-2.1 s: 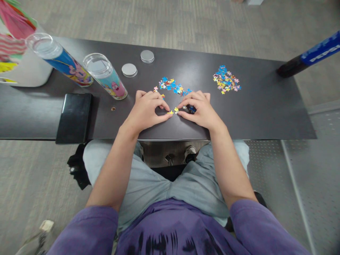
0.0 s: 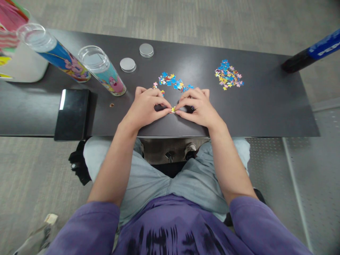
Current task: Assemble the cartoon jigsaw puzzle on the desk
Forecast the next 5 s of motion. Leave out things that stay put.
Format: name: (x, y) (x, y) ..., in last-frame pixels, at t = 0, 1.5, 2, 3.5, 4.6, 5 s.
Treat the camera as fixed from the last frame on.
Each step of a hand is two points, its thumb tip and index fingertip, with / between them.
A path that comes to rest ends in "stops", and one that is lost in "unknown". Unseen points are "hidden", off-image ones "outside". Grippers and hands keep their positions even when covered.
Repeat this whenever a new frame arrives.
yellow edge puzzle piece: (172, 110) (176, 103) (172, 112) stops
yellow corner puzzle piece: (174, 110) (176, 115) (177, 113) (182, 115) stops
left hand: (169, 109)/(170, 110) (176, 104)/(176, 103) (175, 116)/(172, 110) (178, 115)/(175, 114) (170, 107)/(172, 109) (177, 115)/(174, 111)
right hand: (174, 110)/(175, 109) (175, 116)/(177, 115) (176, 114)/(178, 113) (184, 102)/(185, 99) (184, 103)/(180, 102) (183, 105)/(183, 104)

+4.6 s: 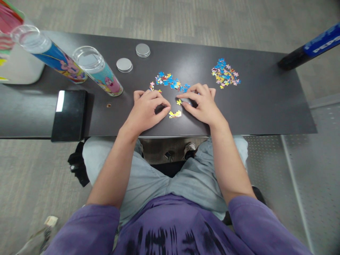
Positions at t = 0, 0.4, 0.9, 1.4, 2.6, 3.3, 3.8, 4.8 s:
yellow patterned puzzle piece: (179, 102) (180, 104) (178, 110) (177, 109) (180, 109) stops
blue and yellow edge puzzle piece: hidden hidden hidden hidden hidden (154, 97) (165, 97) (170, 102)
left hand: (168, 107)/(169, 108) (174, 114)/(171, 110) (176, 115)/(172, 113) (174, 115)/(172, 112) (170, 111)/(171, 111) (154, 100)/(151, 96) (155, 103)/(160, 99) (165, 102)/(170, 101)
right hand: (182, 103)/(178, 101) (181, 104)/(180, 103) (178, 108)/(177, 108) (178, 108)/(177, 108) (194, 99)/(195, 96) (200, 95)/(199, 93) (193, 96)/(191, 94) (185, 100)/(182, 97)

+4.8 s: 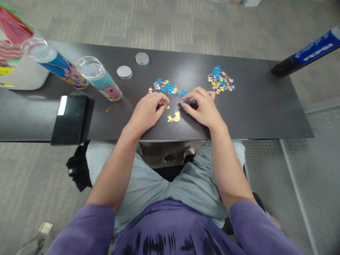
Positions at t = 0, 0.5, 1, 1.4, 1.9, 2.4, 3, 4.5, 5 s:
blue and yellow edge puzzle piece: (167, 106) (165, 106) (181, 105) (177, 109) stops
purple and blue puzzle piece: hidden hidden hidden hidden hidden hidden hidden (161, 95) (166, 103)
left hand: (163, 106)/(168, 105) (153, 99)/(157, 95) (153, 100)/(156, 96) (154, 101)/(157, 98) (154, 101)/(157, 98) (154, 101)/(158, 96) (152, 101)/(159, 100) (158, 101)/(157, 90) (170, 107)/(165, 102)
right hand: (182, 105)/(179, 102) (166, 105)/(163, 104) (179, 102)/(182, 100) (175, 108)/(177, 107) (175, 107)/(177, 107) (179, 99)/(179, 99) (167, 86)/(167, 83) (158, 87)/(160, 80) (165, 94)/(167, 89)

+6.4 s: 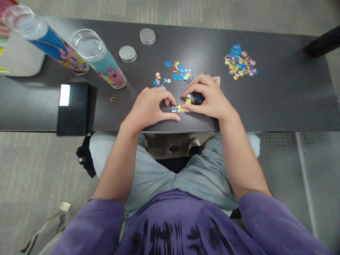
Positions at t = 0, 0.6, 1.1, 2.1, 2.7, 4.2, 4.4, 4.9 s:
blue and white puzzle piece: (167, 81) (167, 81) (167, 81) (167, 81) (167, 81) (167, 81) (167, 80) (179, 50)
left hand: (185, 117)/(172, 107) (176, 109)/(174, 107) (178, 107)/(172, 107) (158, 94)/(164, 90) (156, 91)/(165, 93) (153, 89)/(161, 86) (154, 90)/(161, 86) (157, 90)/(161, 87)
right hand: (177, 108)/(183, 99) (174, 109)/(182, 99) (175, 109)/(182, 99) (191, 87)/(192, 89) (197, 84)/(196, 81) (167, 85)/(170, 82) (169, 85)/(172, 81) (169, 52)/(182, 53)

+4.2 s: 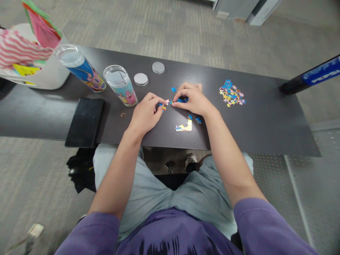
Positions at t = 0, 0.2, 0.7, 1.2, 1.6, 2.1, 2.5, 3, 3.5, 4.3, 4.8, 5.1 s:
blue and white puzzle piece: (172, 103) (172, 102) (185, 83) (186, 87) (177, 101) (176, 104) (179, 105) (175, 105) (175, 101) (213, 100) hidden hidden
left hand: (159, 108)/(166, 106) (159, 109)/(166, 106) (162, 110)/(166, 107) (163, 111)/(165, 110) (164, 105)/(166, 104) (166, 109)/(168, 103) (164, 112)/(169, 104) (165, 112)/(168, 104) (163, 108)/(168, 100) (163, 108)/(165, 107) (181, 114)/(185, 104) (177, 111)/(179, 103)
right hand: (171, 105)/(174, 103) (172, 105)/(176, 103) (176, 83)/(185, 83) (180, 85)/(190, 86) (172, 100)/(179, 96) (172, 104)/(174, 100) (175, 105)/(175, 102) (172, 110)/(180, 101) (173, 105)/(173, 100) (210, 102)/(215, 100) (191, 105)/(188, 101) (191, 106)/(189, 101)

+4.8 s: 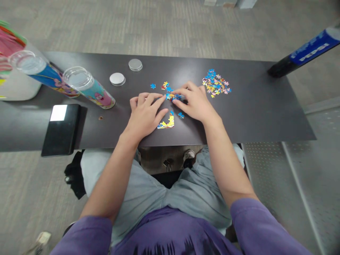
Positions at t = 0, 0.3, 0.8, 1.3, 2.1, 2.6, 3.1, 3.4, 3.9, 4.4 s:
blue puzzle piece with a yellow tip: hidden (169, 96) (164, 96) (158, 97) (164, 108) (156, 107) (155, 105) (155, 104) (151, 102) hidden
left hand: (164, 110)/(168, 100) (160, 108)/(161, 99) (163, 111)/(163, 101) (157, 107)/(156, 96) (161, 112)/(164, 109) (156, 109)/(160, 109) (151, 106)/(154, 104) (150, 106)/(153, 102) (146, 103)/(152, 99) (153, 104)/(159, 100)
right hand: (174, 101)/(170, 96) (175, 101)/(172, 97) (174, 101)/(169, 96) (178, 96)/(174, 90) (179, 95)/(176, 94) (177, 98)/(179, 96) (177, 104)/(175, 101) (175, 106)/(173, 104) (173, 105)/(172, 104) (175, 100)/(169, 99)

